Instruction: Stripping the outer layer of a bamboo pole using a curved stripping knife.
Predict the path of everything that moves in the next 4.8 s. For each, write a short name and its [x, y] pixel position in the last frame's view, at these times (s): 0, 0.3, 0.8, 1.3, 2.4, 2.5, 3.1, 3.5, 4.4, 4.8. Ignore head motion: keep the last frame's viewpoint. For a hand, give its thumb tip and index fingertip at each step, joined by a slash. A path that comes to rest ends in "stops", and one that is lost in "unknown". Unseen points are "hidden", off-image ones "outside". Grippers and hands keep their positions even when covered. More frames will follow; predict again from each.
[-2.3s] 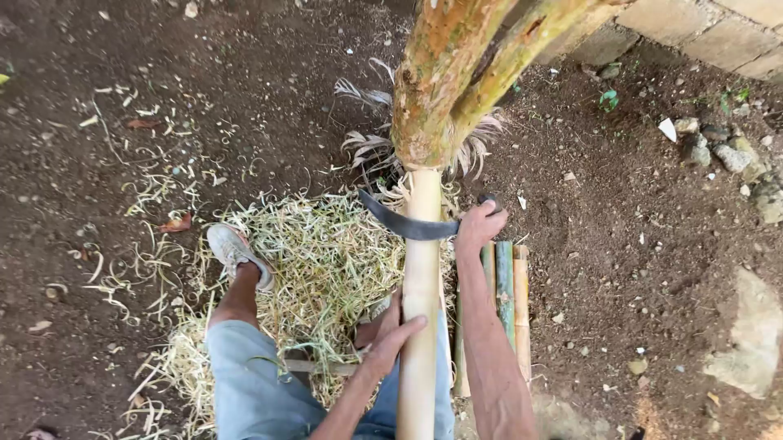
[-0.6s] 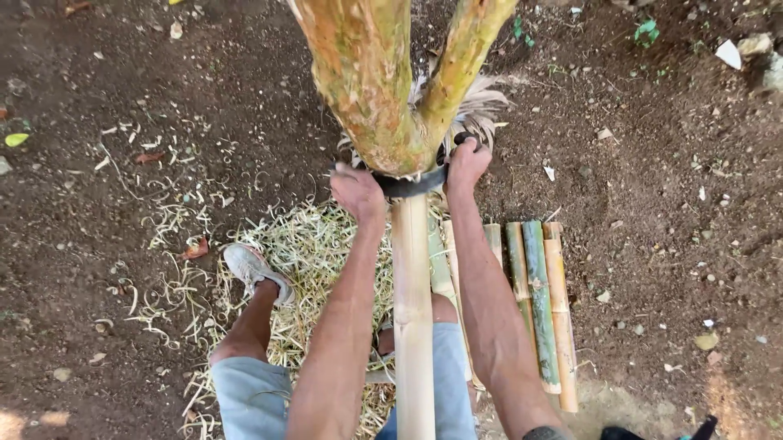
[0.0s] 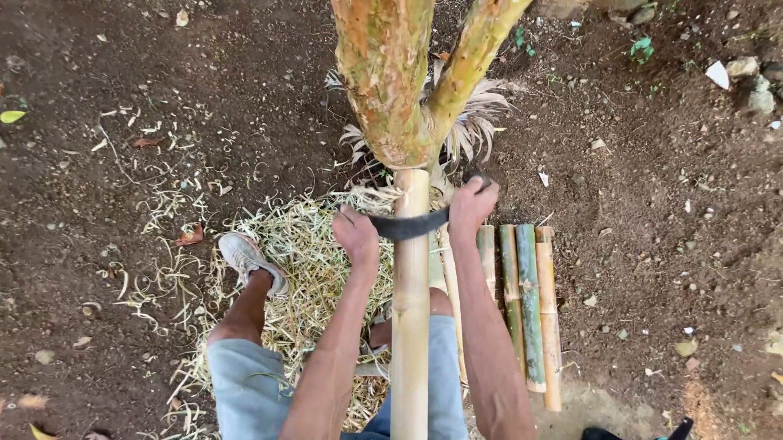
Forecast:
curved dark stripping knife: [409, 227] [406, 185] [403, 237] [401, 195] [403, 231] [402, 239] [393, 232] [403, 277] [418, 242] [420, 207]
long pale shaved bamboo pole: [411, 306] [411, 306] [411, 306] [411, 306] [411, 306] [411, 306] [411, 306] [416, 340] [412, 321] [412, 321]
left hand: [346, 206]/[363, 215] [338, 161]/[353, 176] [343, 215]/[359, 226] [339, 172]/[348, 183] [349, 219]/[359, 223] [351, 225]/[364, 235] [337, 219]/[351, 231] [411, 379]/[409, 340] [355, 208]/[364, 218] [359, 177]/[370, 190]
right hand: [478, 177]/[476, 176] [475, 141]/[475, 145] [473, 182]/[476, 184] [471, 153]/[476, 157] [462, 177]/[467, 177] [460, 182]/[471, 179] [458, 181]/[464, 177] [474, 239]/[471, 238] [484, 211]/[477, 211] [487, 167]/[476, 166]

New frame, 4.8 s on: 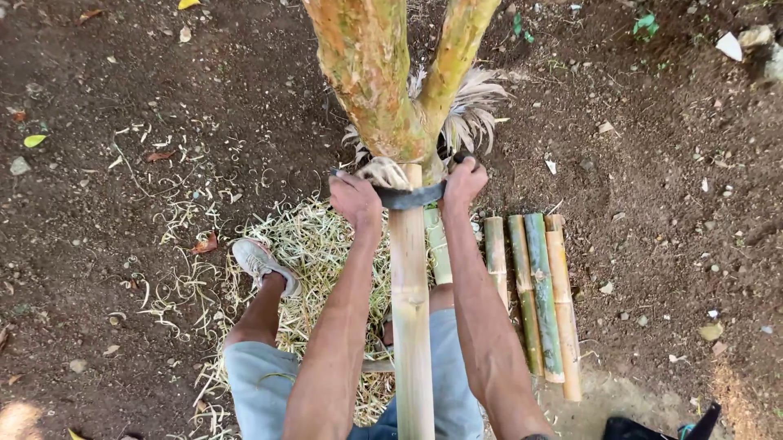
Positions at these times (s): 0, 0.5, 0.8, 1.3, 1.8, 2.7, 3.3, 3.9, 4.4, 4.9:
curved dark stripping knife: [406, 199] [403, 193] [402, 222] [398, 210] [397, 226] [399, 265] [402, 221] [402, 262] [404, 204] [404, 207]
left hand: [344, 173]/[356, 186] [341, 174]/[349, 186] [336, 199]/[349, 210] [332, 186]/[345, 201] [328, 212]/[344, 220] [336, 251]/[351, 261] [337, 197]/[350, 206] [346, 247]/[359, 256] [344, 187]/[356, 200] [344, 189]/[352, 204]
right hand: [470, 157]/[460, 157] [462, 150]/[455, 155] [468, 170]/[464, 169] [461, 169]/[458, 175] [454, 174]/[452, 174] [459, 214]/[458, 213] [464, 166]/[465, 168] [458, 204]/[466, 203] [466, 159]/[472, 163] [469, 159]/[474, 164]

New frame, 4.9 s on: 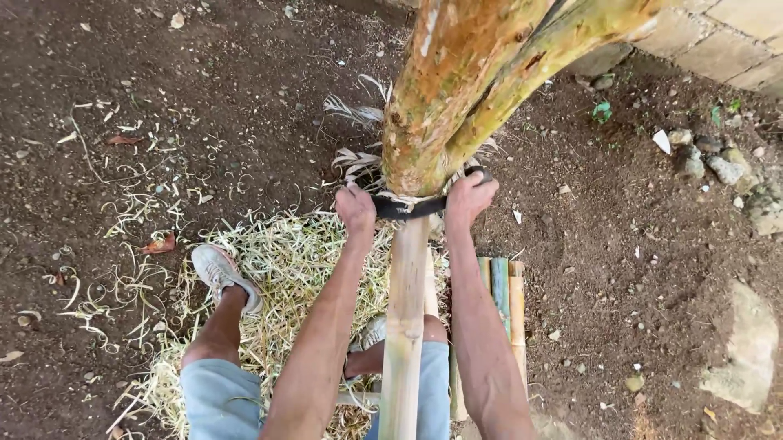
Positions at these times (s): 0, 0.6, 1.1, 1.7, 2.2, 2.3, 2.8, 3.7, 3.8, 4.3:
curved dark stripping knife: [410, 209] [412, 206] [409, 265] [410, 199] [407, 227] [406, 235] [408, 259] [418, 187] [417, 182] [412, 230]
long pale shaved bamboo pole: [404, 323] [404, 323] [404, 323] [404, 323] [404, 323] [406, 326] [409, 340] [410, 307] stops
left hand: [353, 183]/[357, 199] [354, 180]/[361, 195] [352, 247]/[366, 258] [352, 174]/[352, 185] [357, 268]/[368, 287] [403, 331]/[402, 312] [430, 352]/[397, 320] [358, 158]/[370, 172] [355, 150]/[367, 166] [351, 200]/[361, 214]
right hand: [479, 172]/[481, 178] [481, 170]/[481, 172] [471, 215]/[477, 215] [474, 156]/[478, 164] [477, 195]/[477, 199] [477, 203]/[475, 206] [479, 231]/[476, 233] [483, 157]/[475, 160] [482, 150]/[476, 154] [480, 192]/[478, 193]

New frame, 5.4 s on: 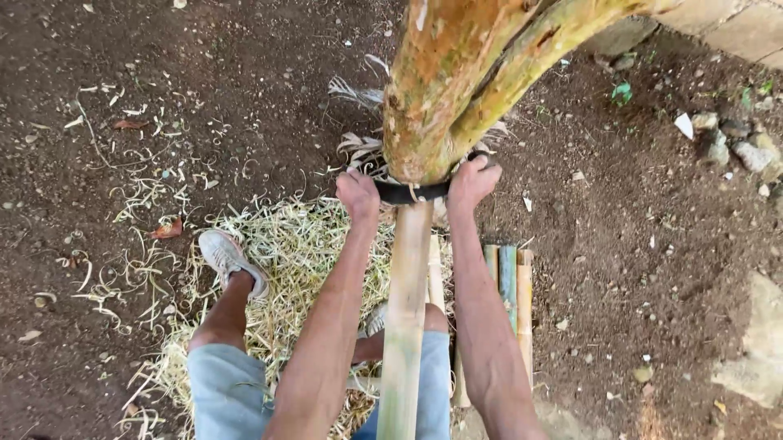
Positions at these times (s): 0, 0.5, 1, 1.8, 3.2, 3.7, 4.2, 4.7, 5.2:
curved dark stripping knife: [412, 193] [414, 255] [412, 185] [417, 197] [414, 270] [418, 282] [420, 265] [423, 202] [417, 239]
left hand: [352, 169]/[360, 182] [351, 223]/[363, 228] [355, 162]/[367, 171] [358, 169]/[366, 181] [400, 355]/[393, 324] [429, 374]/[396, 339] [360, 236]/[374, 247] [364, 165]/[375, 179] [355, 210]/[367, 222]
right hand: [483, 162]/[478, 167] [486, 217]/[483, 216] [488, 157]/[486, 163] [491, 154]/[490, 158] [486, 241]/[479, 238] [490, 257]/[481, 257] [488, 230]/[481, 228] [491, 166]/[480, 168] [485, 196]/[480, 195]

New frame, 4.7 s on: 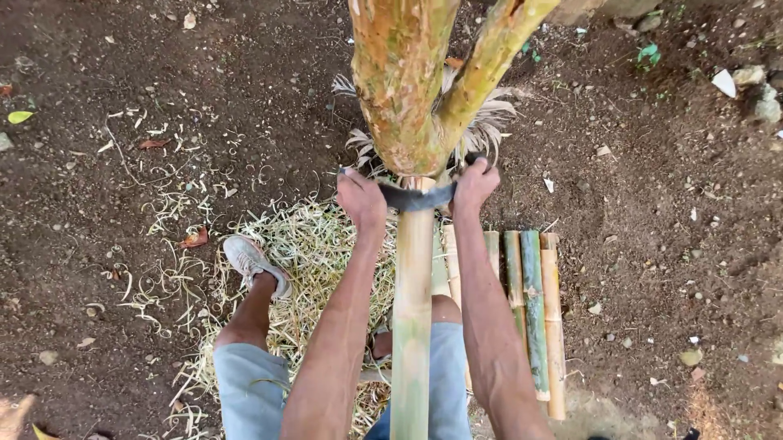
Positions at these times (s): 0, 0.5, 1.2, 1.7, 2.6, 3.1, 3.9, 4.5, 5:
curved dark stripping knife: [415, 199] [411, 236] [413, 204] [407, 188] [411, 184] [408, 256] [406, 178] [413, 243] [420, 250]
left hand: [350, 168]/[363, 181] [346, 212]/[359, 223] [347, 182]/[362, 191] [345, 174]/[360, 180] [352, 164]/[364, 172] [344, 238]/[358, 246] [345, 153]/[352, 158] [416, 321]/[402, 289] [372, 243]/[380, 252]
right hand: [483, 157]/[473, 161] [477, 188]/[474, 188] [477, 162]/[472, 163] [475, 142]/[473, 147] [481, 138]/[480, 142] [472, 205]/[470, 205] [475, 137]/[477, 138] [485, 209]/[483, 211] [489, 216]/[484, 219]

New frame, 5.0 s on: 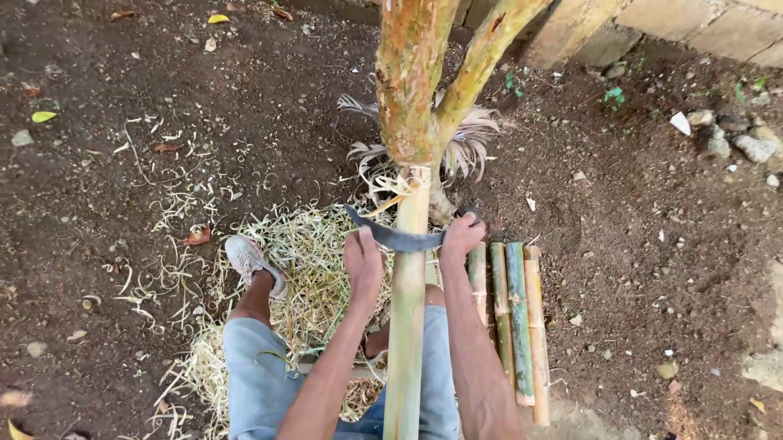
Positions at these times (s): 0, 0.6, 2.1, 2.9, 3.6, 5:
curved dark stripping knife: [409, 242] [412, 179] [403, 196] [407, 189] [405, 179] [410, 210]
left hand: [365, 229]/[372, 239] [357, 144]/[369, 156] [349, 180]/[361, 185] [354, 179]/[364, 189] [358, 162]/[364, 169] [350, 179]/[359, 190]
right hand: [473, 214]/[468, 218] [469, 151]/[462, 151] [460, 153]/[460, 156] [462, 143]/[465, 147] [461, 135]/[472, 135] [470, 178]/[468, 182]

